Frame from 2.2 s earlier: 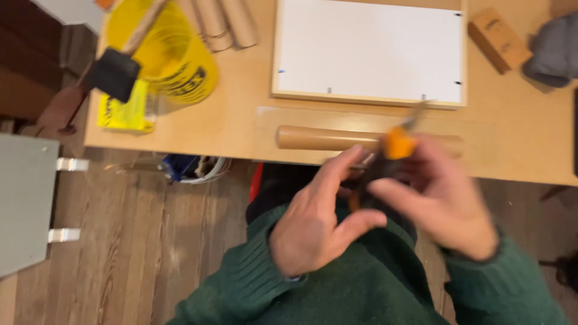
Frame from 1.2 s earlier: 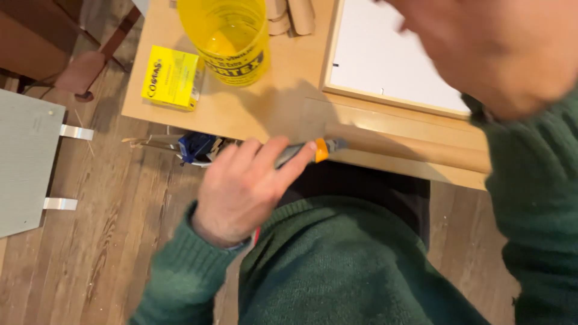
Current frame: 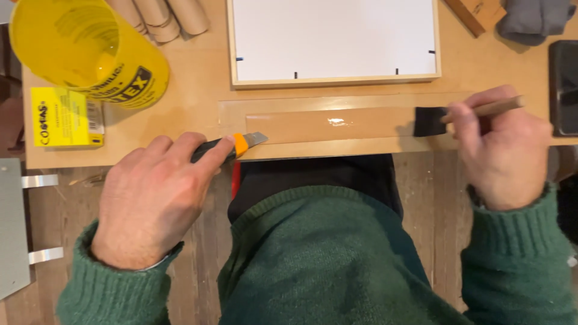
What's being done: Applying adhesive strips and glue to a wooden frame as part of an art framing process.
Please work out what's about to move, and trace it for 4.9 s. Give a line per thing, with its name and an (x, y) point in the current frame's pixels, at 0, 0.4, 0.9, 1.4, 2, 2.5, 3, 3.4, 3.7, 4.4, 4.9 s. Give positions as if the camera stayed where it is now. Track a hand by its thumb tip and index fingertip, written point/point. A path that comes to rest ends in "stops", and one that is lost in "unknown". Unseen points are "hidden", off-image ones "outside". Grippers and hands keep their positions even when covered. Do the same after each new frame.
black and orange utility knife: (210, 151) (211, 149) (214, 151) (215, 151) (218, 151) (212, 154) (216, 152) (212, 155) (208, 158) (174, 121) (170, 118)
black foam brush with wooden handle: (461, 116) (425, 112) (446, 124) (404, 106) (528, 112) (415, 116) (363, 128) (520, 130) (517, 123) (282, 122) (269, 93)
left hand: (195, 174)/(224, 141) (201, 173)/(226, 142) (210, 173)/(225, 145) (209, 174)/(226, 146) (211, 173)/(228, 146) (195, 178)/(225, 148) (199, 175)/(226, 144) (205, 178)/(222, 147) (207, 181)/(209, 143) (184, 138)/(155, 101) (181, 137)/(151, 101)
right hand: (452, 101)/(464, 109) (426, 110)/(432, 110) (444, 125)/(441, 119) (406, 109)/(408, 103) (524, 110)/(525, 107) (417, 119)/(415, 113) (378, 132)/(375, 123) (529, 130)/(531, 127) (523, 107)/(525, 111) (271, 130)/(289, 116) (261, 101)/(271, 89)

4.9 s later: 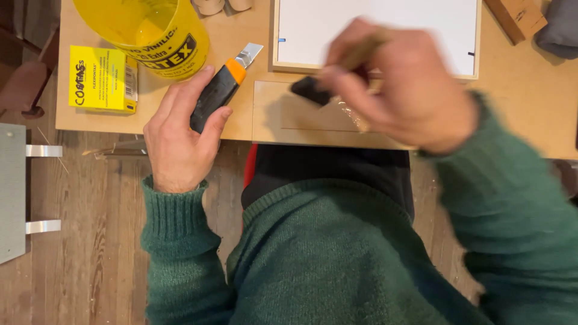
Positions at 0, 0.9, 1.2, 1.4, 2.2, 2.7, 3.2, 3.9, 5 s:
black foam brush with wooden handle: (339, 70) (284, 97) (334, 90) (251, 83) (229, 101) (244, 115) (422, 128) (465, 119) (488, 48)
right hand: (322, 80)/(331, 69) (286, 102)/(284, 85) (328, 91)/(333, 81) (271, 100)/(275, 88) (250, 118)/(256, 103) (262, 131)/(267, 120) (434, 130)/(420, 129) (481, 116)/(469, 116) (493, 96)/(482, 82)

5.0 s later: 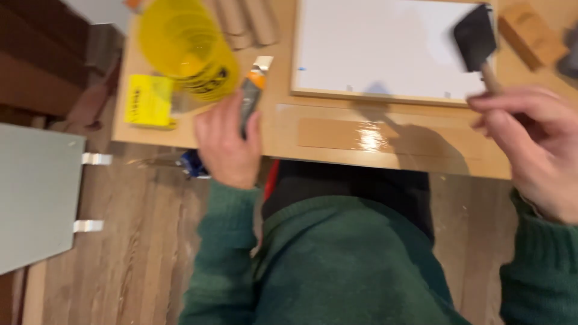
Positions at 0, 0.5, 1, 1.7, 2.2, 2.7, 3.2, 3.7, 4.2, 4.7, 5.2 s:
black and orange utility knife: (252, 96) (199, 93) (199, 93) (489, 195) (541, 222) (555, 220) (554, 214) (553, 216) outside outside outside
black foam brush with wooden handle: (488, 72) (153, 38) (154, 46) stops
brown gummed paper strip: (388, 138) (388, 138) (388, 138) (388, 138) (388, 138) (388, 138) (329, 138) (322, 134) (323, 136) (356, 107) (404, 66)
left hand: (255, 114)/(237, 92) (246, 119)/(226, 92) (248, 113)/(221, 90) (438, 258)/(472, 228) (453, 195)/(458, 184) (476, 162)/(471, 155) (472, 158)/(474, 150) (498, 165)/(497, 147) (475, 146)/(495, 116) outside outside
right hand: (495, 114)/(483, 101) (182, 17)/(172, 12) unknown

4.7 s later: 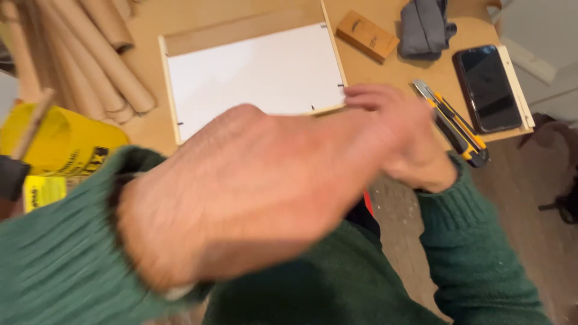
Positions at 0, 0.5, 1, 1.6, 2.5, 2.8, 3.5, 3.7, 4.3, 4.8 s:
brown gummed paper strip: (231, 132) (236, 87) (269, 108) (269, 102) stops
left hand: (338, 181)/(391, 118) (124, 61)/(104, 19) (159, 139)/(120, 97) (166, 144)/(134, 111) (169, 145)/(135, 111) (170, 145)/(133, 112) (169, 147)/(134, 111) (168, 147)/(133, 112) (153, 142)/(123, 124) (169, 143)/(147, 132)
right hand: (358, 145)/(353, 100) (300, 156)/(302, 144) (342, 94)/(345, 90) (327, 73)/(328, 70) (333, 74)/(334, 68) stops

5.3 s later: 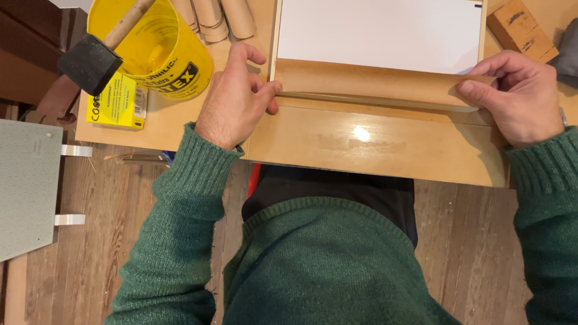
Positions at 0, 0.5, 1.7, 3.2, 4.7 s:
left hand: (276, 84)/(259, 63) (273, 84)/(258, 65) (347, 155)/(315, 91) (442, 185)/(436, 119) (262, 136)/(227, 89)
right hand: (465, 85)/(471, 80) (464, 84)/(471, 79) (459, 86)/(466, 81) (464, 104)/(471, 88) (477, 95)/(483, 91)

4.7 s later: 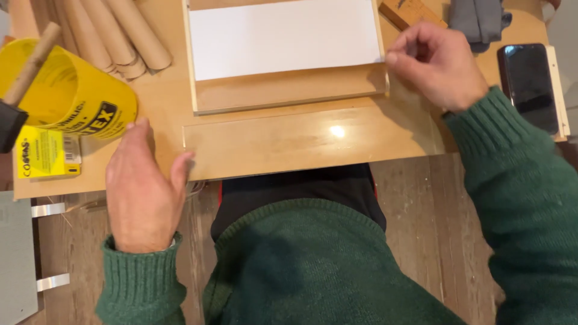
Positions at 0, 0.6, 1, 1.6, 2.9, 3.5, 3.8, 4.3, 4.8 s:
gray cloth: (477, 22) (477, 22) (477, 22) (477, 22) (477, 22) (488, 20) (392, 53) (335, 86) (215, 103)
left hand: (196, 156)/(144, 122) (182, 87)/(177, 95) (182, 83)/(181, 94) (183, 82)/(182, 102) (191, 82)/(191, 102) (187, 85)/(188, 105) (185, 85)/(185, 106) (182, 84)/(180, 105) (184, 86)/(186, 101)
right hand: (388, 63)/(393, 57) (354, 96)/(358, 84) (266, 102)/(270, 92) (200, 107)/(210, 105) (494, 18)/(502, 14) (484, 15)/(492, 16) (391, 71)/(401, 13) (344, 103)/(327, 60) (232, 111)/(217, 81)

